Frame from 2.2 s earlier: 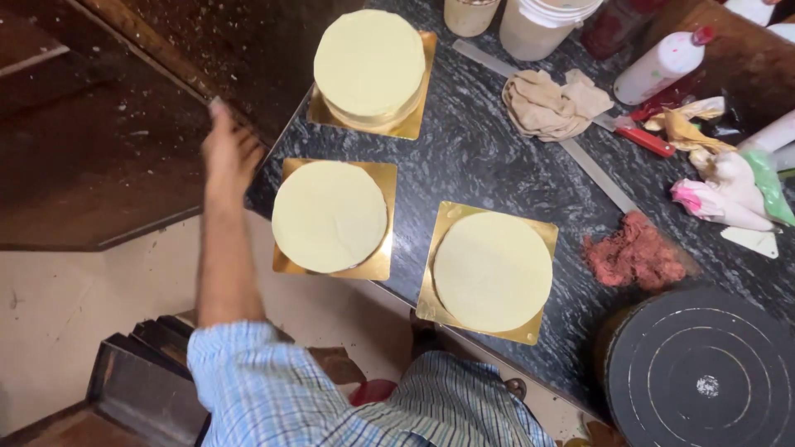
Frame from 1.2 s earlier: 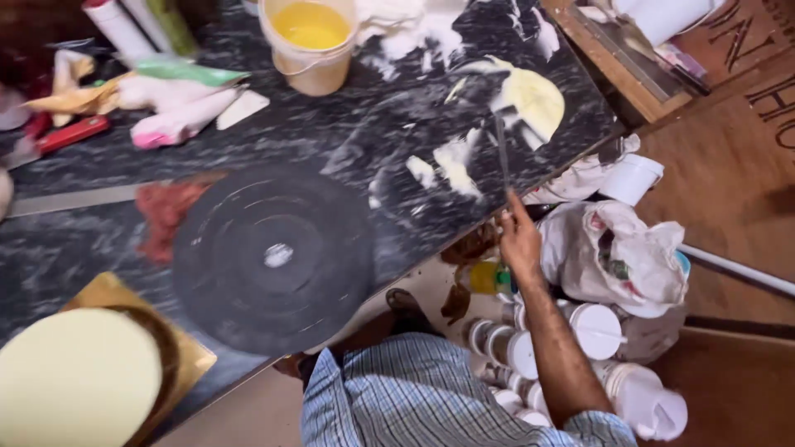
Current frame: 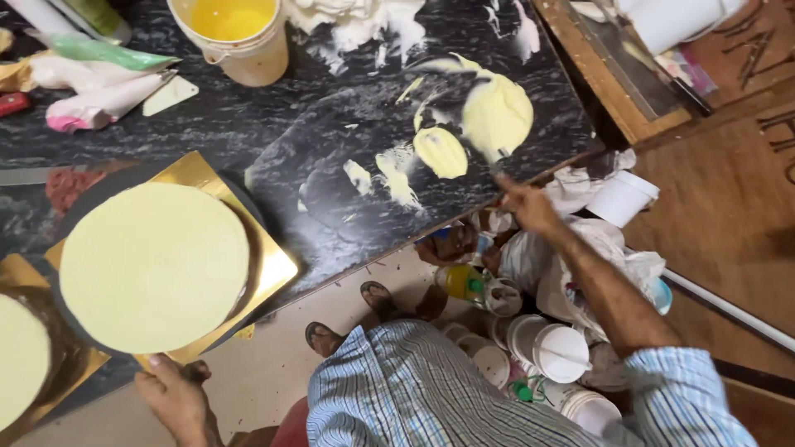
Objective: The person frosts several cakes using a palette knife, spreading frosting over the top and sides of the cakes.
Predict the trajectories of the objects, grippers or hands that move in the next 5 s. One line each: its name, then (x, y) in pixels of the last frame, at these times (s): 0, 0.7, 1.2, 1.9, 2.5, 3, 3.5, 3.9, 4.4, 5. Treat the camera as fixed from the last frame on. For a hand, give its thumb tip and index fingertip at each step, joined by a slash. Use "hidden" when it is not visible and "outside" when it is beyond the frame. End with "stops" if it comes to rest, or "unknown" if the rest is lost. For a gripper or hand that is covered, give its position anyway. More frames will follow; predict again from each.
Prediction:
round yellow-frosted cake on gold board: (155, 267) (153, 258) (204, 222) (150, 265) (140, 265) (250, 187) (275, 158) (244, 168) (255, 176) (230, 197)
palette knife with blue handle: (494, 168) (494, 160) (387, 225) (399, 248) (465, 228) (428, 134) (148, 204) (134, 176) (275, 279) (563, 157)
black round cake turntable: (168, 255) (168, 255) (168, 255) hidden hidden (219, 261) (242, 213) (218, 217) (205, 232) hidden
left hand: (155, 357)/(166, 360) (152, 358)/(176, 345) (169, 329)/(190, 318) (147, 384)/(152, 359) (205, 357)/(217, 313) (248, 301)/(217, 288) (313, 259)/(289, 248) (284, 262)/(254, 251) (205, 266)/(203, 244) (210, 304)/(207, 285)
right hand: (507, 194)/(500, 172) (500, 177)/(496, 153) (408, 240)/(397, 225) (423, 265)/(413, 253) (485, 245)/(475, 227) (475, 158)/(443, 122) (131, 200)/(146, 199) (130, 167)/(123, 182) (285, 278)/(264, 276) (583, 176)/(572, 154)

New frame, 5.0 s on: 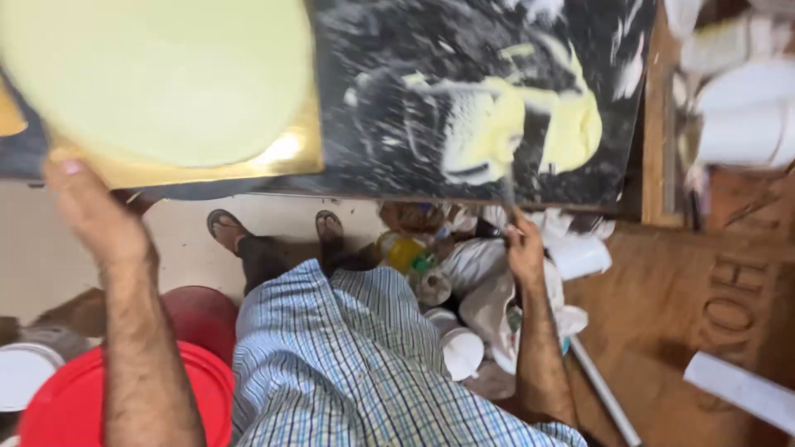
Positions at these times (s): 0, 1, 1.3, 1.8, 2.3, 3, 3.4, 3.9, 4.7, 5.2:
round yellow-frosted cake on gold board: (159, 52) (224, 76) (291, 95) (260, 64) (257, 48) (314, 98) (185, 74) (187, 90) (288, 109) (251, 112)
palette knife with blue handle: (511, 199) (489, 215) (433, 108) (175, 49) outside (528, 225) (500, 180) (526, 155) (525, 126) (235, 132)
black round cake turntable: hidden hidden (255, 136) (267, 88) (263, 68) (268, 138) (240, 119) (210, 98) (272, 133) (265, 104)
left hand: (75, 174)/(79, 146) (155, 206)/(136, 183) (295, 216)/(284, 188) (293, 189)/(278, 156) (288, 173)/(275, 155) (230, 160)/(228, 160) (159, 213)/(150, 191) (166, 217)/(149, 191) (228, 175)/(245, 175) (239, 151)/(248, 154)
right hand: (517, 224)/(519, 201) (498, 233)/(491, 208) (490, 136)/(449, 72) (154, 24)/(172, 34) outside (571, 277)/(546, 235) (510, 197)/(509, 181) (537, 196)/(533, 169) (565, 164)/(549, 116) (245, 145)/(232, 115)

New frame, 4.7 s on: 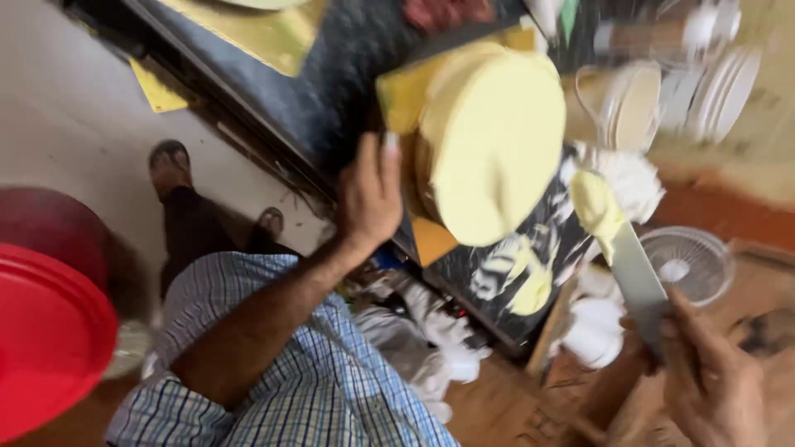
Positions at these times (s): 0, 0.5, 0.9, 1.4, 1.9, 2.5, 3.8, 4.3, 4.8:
round yellow-frosted cake on gold board: (491, 144) (480, 129) (467, 103) (493, 162) (437, 114) (424, 109) (505, 180) (506, 164) (496, 186)
palette knife with blue handle: (638, 283) (508, 149) (504, 109) (535, 339) (503, 293) (515, 300) (528, 228) (532, 231) (598, 360)
black round cake turntable: (429, 137) (426, 105) (416, 84) (420, 144) (427, 140) (420, 131) (460, 155) (462, 141) (427, 198)
left hand: (392, 144)/(389, 150) (420, 136)/(414, 141) (406, 124)/(404, 125) (403, 106)/(396, 109) (360, 201)/(349, 153) (357, 193)/(339, 139) (443, 214)/(438, 200) (442, 178)/(441, 181) (397, 153)/(400, 144)
right hand: (658, 326)/(659, 288) (561, 183)/(532, 143) (580, 134)/(525, 111) (567, 395)/(558, 356) (491, 314)/(498, 304) (509, 319)/(516, 305) (564, 251)/(544, 214) (594, 273)/(571, 237) (600, 413)/(618, 379)

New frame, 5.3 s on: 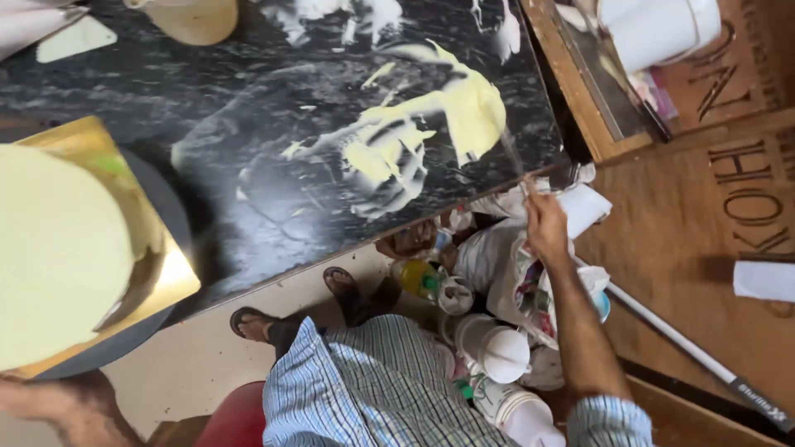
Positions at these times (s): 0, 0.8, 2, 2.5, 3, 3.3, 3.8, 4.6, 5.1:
round yellow-frosted cake on gold board: (43, 255) (54, 197) (79, 192) (128, 147) (105, 193) (228, 174) (94, 192) (202, 179) (141, 205)
palette knife with blue handle: (518, 164) (407, 228) outside outside (246, 283) (514, 193) (425, 199) (481, 239) (88, 197)
black round cake turntable: (81, 261) (95, 215) (97, 217) (145, 179) (82, 216) (103, 209) (131, 201) (197, 225) (124, 211)
left hand: outside/(3, 309) outside (159, 281)/(131, 263) (207, 261)/(195, 250) (119, 267)/(110, 246) (175, 284)/(157, 270) (107, 324)/(99, 299) (136, 284)/(129, 284) (147, 243)/(155, 235)
right hand: (528, 204)/(526, 187) (424, 254)/(415, 231) outside outside (293, 317)/(238, 296) (524, 226)/(524, 200) (434, 225)/(433, 199) (504, 273)/(489, 236) (65, 206)/(78, 188)

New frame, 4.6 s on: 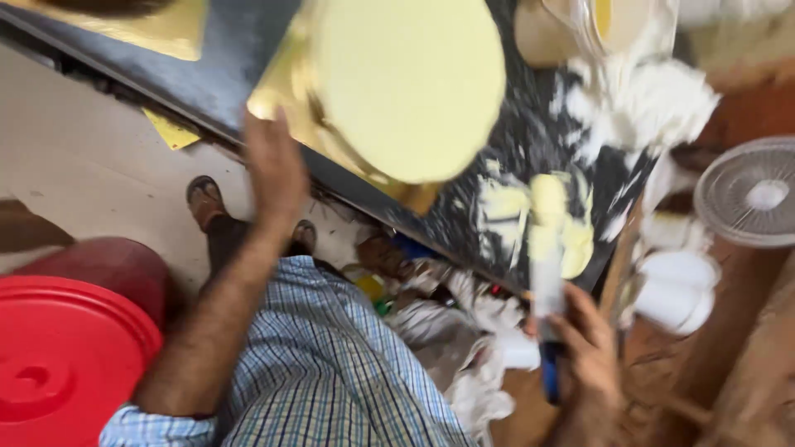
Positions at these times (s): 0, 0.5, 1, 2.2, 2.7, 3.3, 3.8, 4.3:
round yellow-frosted cake on gold board: (404, 77) (431, 75) (415, 55) (385, 61) (397, 22) (376, 40) (400, 59) (411, 57)
palette knife with blue handle: (547, 286) (437, 41) outside (480, 262) (443, 225) (440, 227) (450, 211) (458, 213)
black round cake turntable: (360, 106) (393, 62) (396, 48) (406, 91) (433, 84) (408, 81) (457, 99) (453, 101)
left hand: (277, 110)/(247, 99) (345, 92)/(340, 88) (341, 90)/(331, 73) (263, 39)/(255, 28) (377, 231)/(370, 197) (311, 211)/(298, 155) (300, 194)/(272, 109) (349, 253)/(351, 190)
right hand: (550, 321)/(552, 287) (489, 51)/(456, 33) outside (476, 286)/(493, 258) (443, 245)/(458, 211) (439, 250)/(455, 218) (432, 268)/(466, 226) (436, 267)/(476, 224)

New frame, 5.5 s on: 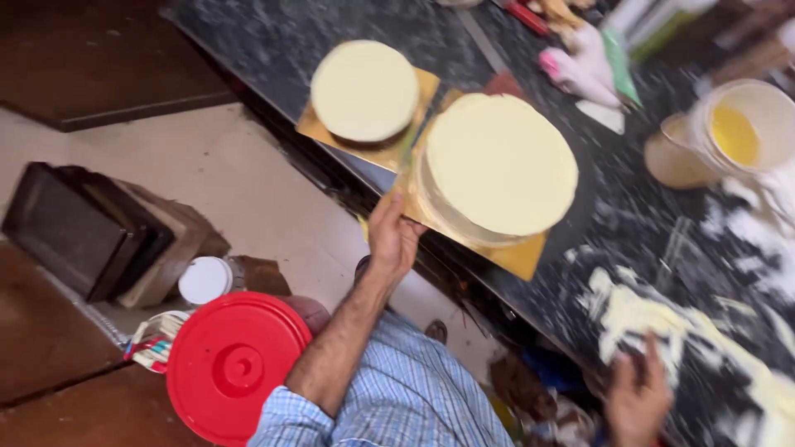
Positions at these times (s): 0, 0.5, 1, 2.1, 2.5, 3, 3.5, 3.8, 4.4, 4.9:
round yellow-frosted cake on gold board: (497, 168) (250, 54) (263, 64) (263, 64) (263, 64) (263, 64) (263, 64) (263, 64) hidden hidden
round yellow-frosted cake on gold board: (364, 93) (364, 93) (364, 93) (400, 183) (491, 199) (525, 201) (551, 203) (559, 219) (521, 169) (556, 205)
palette knife with blue handle: (665, 273) hidden hidden (773, 416) (679, 390) (725, 432) (613, 367) (670, 392) (730, 435) (671, 446)
black round cake turntable: (509, 186) (509, 186) (509, 186) (509, 186) (509, 186) (509, 186) (509, 186) (509, 186) (597, 217) (659, 239)
left hand: (394, 194)/(408, 182) (186, 119)/(197, 102) (291, 160)/(305, 182) (429, 241)/(426, 221) (452, 251)/(451, 238) (467, 246)/(465, 243) (474, 244)/(471, 236) (481, 252)/(477, 247) (471, 221)/(461, 215) (530, 302)/(524, 258)

